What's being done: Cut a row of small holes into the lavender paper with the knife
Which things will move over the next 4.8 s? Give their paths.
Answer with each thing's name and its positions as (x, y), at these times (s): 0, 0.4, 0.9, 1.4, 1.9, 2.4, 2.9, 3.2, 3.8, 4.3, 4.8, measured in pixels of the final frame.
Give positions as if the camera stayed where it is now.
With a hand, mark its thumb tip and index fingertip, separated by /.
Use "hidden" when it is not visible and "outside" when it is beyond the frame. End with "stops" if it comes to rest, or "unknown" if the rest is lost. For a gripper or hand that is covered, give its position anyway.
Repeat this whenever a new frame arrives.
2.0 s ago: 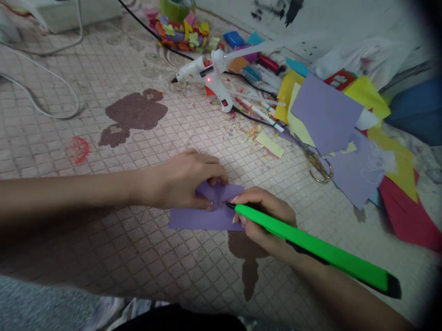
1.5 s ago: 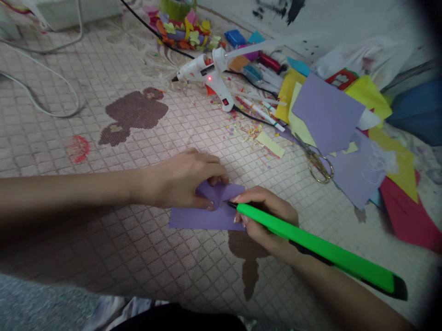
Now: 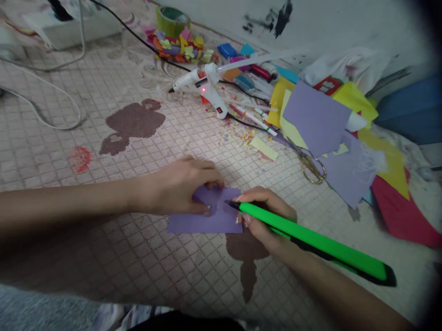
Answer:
green and black utility knife: (312, 241) (316, 238) (313, 241) (302, 238) (302, 241) (307, 237) (316, 242) (313, 240) (317, 247) (302, 233) (293, 221)
left hand: (207, 209)/(220, 192) (198, 211)/(217, 188) (203, 211)/(218, 189) (198, 213)/(223, 192) (200, 214)/(222, 193) (200, 214)/(222, 193) (204, 194)/(215, 182) (203, 202)/(212, 194) (222, 196)/(236, 194) (214, 184)/(219, 178) (212, 190)/(219, 181)
right hand: (244, 212)/(239, 205) (248, 210)/(244, 202) (243, 213)/(236, 208) (235, 214)/(230, 205) (236, 215)/(229, 206) (239, 212)/(233, 204) (244, 212)/(238, 206) (242, 215)/(235, 206) (244, 218)/(238, 212) (231, 208)/(224, 203) (231, 207)/(221, 202)

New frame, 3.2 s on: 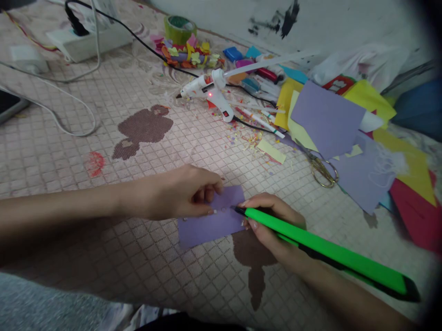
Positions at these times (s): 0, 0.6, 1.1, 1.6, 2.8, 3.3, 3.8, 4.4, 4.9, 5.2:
green and black utility knife: (326, 249) (331, 256) (314, 242) (304, 227) (300, 219) (300, 219) (300, 221) (308, 231) (306, 232) (304, 242)
left hand: (210, 206)/(219, 198) (229, 200)/(244, 197) (221, 187)/(225, 182) (218, 193)/(226, 184) stops
right hand: (250, 219)/(243, 211) (251, 222)/(245, 217) (239, 212)/(231, 208) (238, 211)/(228, 206) (239, 213)/(231, 205) (238, 213)/(230, 204) (237, 210)/(230, 205) (239, 212)/(231, 207) (241, 213)/(230, 206) (238, 213)/(228, 209)

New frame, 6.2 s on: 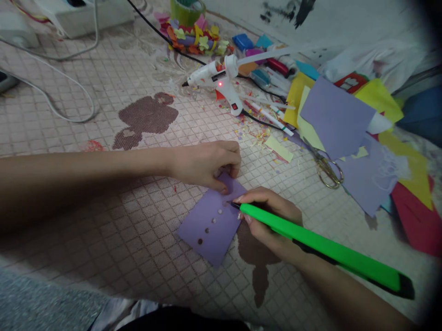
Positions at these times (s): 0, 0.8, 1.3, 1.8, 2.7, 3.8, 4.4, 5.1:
lavender paper with a row of holes: (213, 220) (215, 224) (216, 225) (217, 225) (224, 225) stops
green and black utility knife: (323, 245) (327, 243) (325, 247) (325, 250) (327, 251) (325, 261) (329, 254) (324, 255)
left hand: (224, 190)/(231, 182) (228, 184)/(226, 180) (226, 184)/(222, 180) (227, 185)/(222, 180) (221, 180)/(214, 180) (224, 182)/(216, 180) (222, 181)/(214, 180) (220, 181)/(213, 181)

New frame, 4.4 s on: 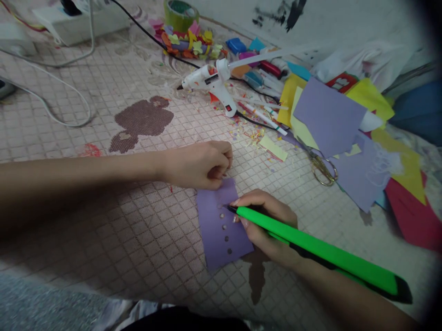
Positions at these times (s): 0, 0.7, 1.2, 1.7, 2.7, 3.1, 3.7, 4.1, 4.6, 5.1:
lavender paper with a row of holes: (223, 224) (223, 224) (223, 224) (223, 224) (222, 224) (222, 224) (222, 223) (221, 224) (226, 218) (223, 212)
green and black utility knife: (319, 248) (315, 249) (313, 250) (319, 245) (314, 249) (314, 250) (314, 250) (315, 262) (328, 241) (318, 242)
left hand: (217, 181)/(209, 180) (216, 181)/(208, 181) (215, 181)/(209, 180) (219, 183)/(210, 181) (214, 183)/(206, 181) (214, 183)/(207, 181) (214, 183)/(207, 181) (215, 183)/(206, 181) (220, 176)/(210, 179) (217, 188)/(227, 178)
right hand: (241, 215)/(236, 207) (239, 216)/(233, 207) (236, 218)/(230, 207) (242, 214)/(236, 207) (236, 220)/(232, 209) (236, 218)/(232, 209) (238, 218)/(232, 209) (235, 221)/(228, 212) (252, 210)/(248, 201) (242, 212)/(236, 201)

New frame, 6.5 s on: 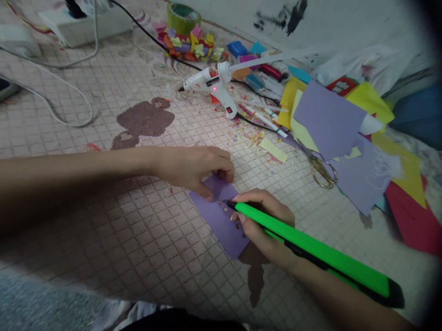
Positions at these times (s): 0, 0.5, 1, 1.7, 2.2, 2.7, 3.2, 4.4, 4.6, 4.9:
green and black utility knife: (314, 247) (308, 254) (310, 220) (308, 210) (303, 261) (310, 252) (314, 236) (313, 216) stops
left hand: (213, 198)/(229, 187) (211, 196)/(230, 187) (215, 201)/(230, 187) (221, 196)/(231, 192) (211, 200)/(230, 192) (212, 201)/(229, 192) (216, 198)/(229, 192) (223, 194)/(218, 199) (220, 193)/(217, 199) (218, 193)/(216, 200)
right hand: (240, 214)/(236, 205) (237, 216)/(231, 205) (246, 203)/(245, 195) (251, 203)/(249, 194) (238, 222)/(230, 212) (239, 217)/(232, 207) (244, 208)/(241, 198) (250, 200)/(249, 191) stops

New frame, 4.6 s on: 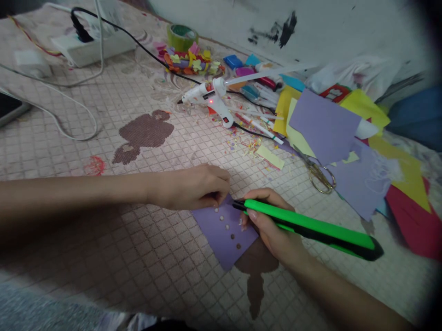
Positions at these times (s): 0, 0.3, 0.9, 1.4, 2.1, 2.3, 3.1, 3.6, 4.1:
green and black utility knife: (309, 225) (307, 225) (307, 227) (309, 230) (308, 237) (306, 239) (302, 250) (309, 232) (318, 239)
left hand: (218, 201)/(215, 208) (216, 202)/(214, 209) (220, 170)/(224, 172) (218, 199)/(224, 182) (218, 206)/(224, 185) (210, 215)/(225, 186) (206, 214)/(225, 186) (193, 217)/(230, 192) (208, 212)/(234, 197)
right hand: (247, 210)/(245, 201) (246, 210)/(244, 201) (247, 211)/(244, 204) (247, 211)/(245, 204) (243, 215)/(240, 209) (240, 218)/(236, 212) (237, 222)/(231, 212) (246, 212)/(244, 203) (251, 213)/(245, 206)

